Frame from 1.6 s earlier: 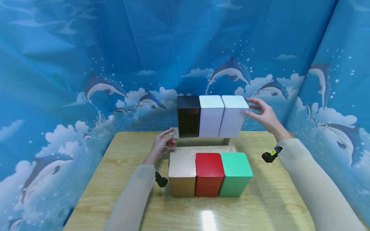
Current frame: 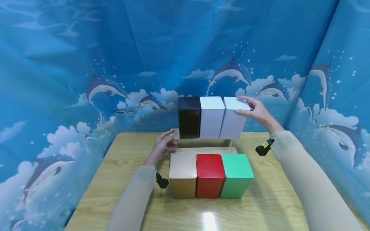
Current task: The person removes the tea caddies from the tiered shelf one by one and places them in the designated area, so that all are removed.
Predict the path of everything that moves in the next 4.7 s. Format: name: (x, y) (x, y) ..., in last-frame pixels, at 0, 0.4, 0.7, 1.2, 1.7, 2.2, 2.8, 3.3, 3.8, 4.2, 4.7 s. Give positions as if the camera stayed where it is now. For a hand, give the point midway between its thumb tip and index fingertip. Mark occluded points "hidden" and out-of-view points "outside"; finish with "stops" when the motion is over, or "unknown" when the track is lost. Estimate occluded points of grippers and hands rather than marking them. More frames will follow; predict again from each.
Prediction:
silver-white tea caddy: (235, 118) (236, 119) (238, 121) (240, 123) (244, 128) (253, 134) (261, 152) (268, 162) (270, 169) (269, 172) (266, 174)
right hand: (237, 104) (239, 106) (242, 109) (245, 113) (250, 121) (258, 130) (264, 148) (270, 155) (272, 161) (274, 165) (272, 168)

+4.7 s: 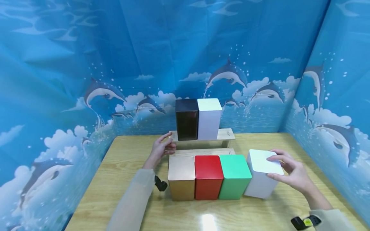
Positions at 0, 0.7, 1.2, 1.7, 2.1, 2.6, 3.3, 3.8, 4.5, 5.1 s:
right hand: (269, 168) (267, 171) (266, 171) (272, 165) (271, 161) (267, 154) (257, 142) (244, 133) (237, 117) (228, 109)

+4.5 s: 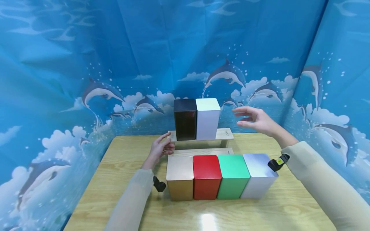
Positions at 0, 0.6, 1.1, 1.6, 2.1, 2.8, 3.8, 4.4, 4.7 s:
white tea caddy: (208, 119) (208, 119) (208, 119) (208, 119) (207, 119) (208, 119) (211, 122) (219, 123) (223, 123)
right hand: (235, 117) (226, 109) (220, 105) (213, 103) (211, 102) (210, 106) (214, 110) (222, 112) (228, 112)

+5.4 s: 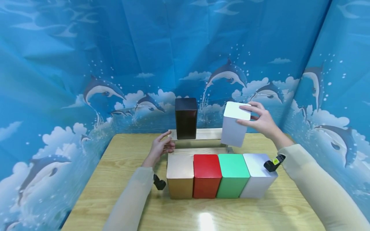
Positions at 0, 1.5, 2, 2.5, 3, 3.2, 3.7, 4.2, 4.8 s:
white tea caddy: (235, 124) (258, 130) (266, 135) (275, 141) (281, 149) (283, 152) (287, 159) (291, 166) (290, 174)
right hand: (239, 114) (265, 120) (274, 125) (282, 132) (288, 140) (290, 142) (294, 150) (298, 157) (298, 164)

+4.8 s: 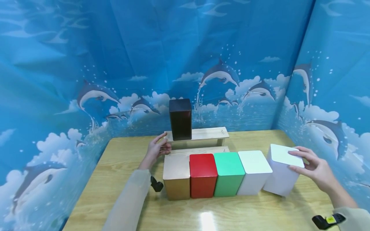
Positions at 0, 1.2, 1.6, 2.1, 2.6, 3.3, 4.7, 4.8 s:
white tea caddy: (284, 169) (283, 176) (282, 173) (277, 175) stops
right hand: (291, 160) (291, 169) (288, 167) (288, 157) (285, 151) (268, 141) (226, 131) (224, 130)

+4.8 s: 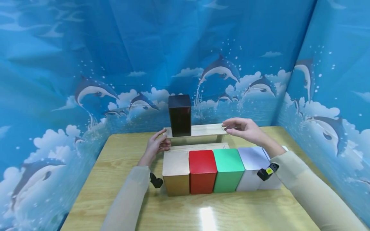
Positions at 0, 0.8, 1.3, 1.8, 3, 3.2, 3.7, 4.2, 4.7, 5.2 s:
black tea caddy: (180, 116) (180, 116) (180, 116) (180, 116) (180, 116) (181, 117) (182, 118) (184, 120) (189, 122) (197, 122)
right hand: (224, 127) (209, 117) (200, 108) (192, 103) (182, 102) (183, 104) (185, 107) (188, 109) (192, 110) (200, 110)

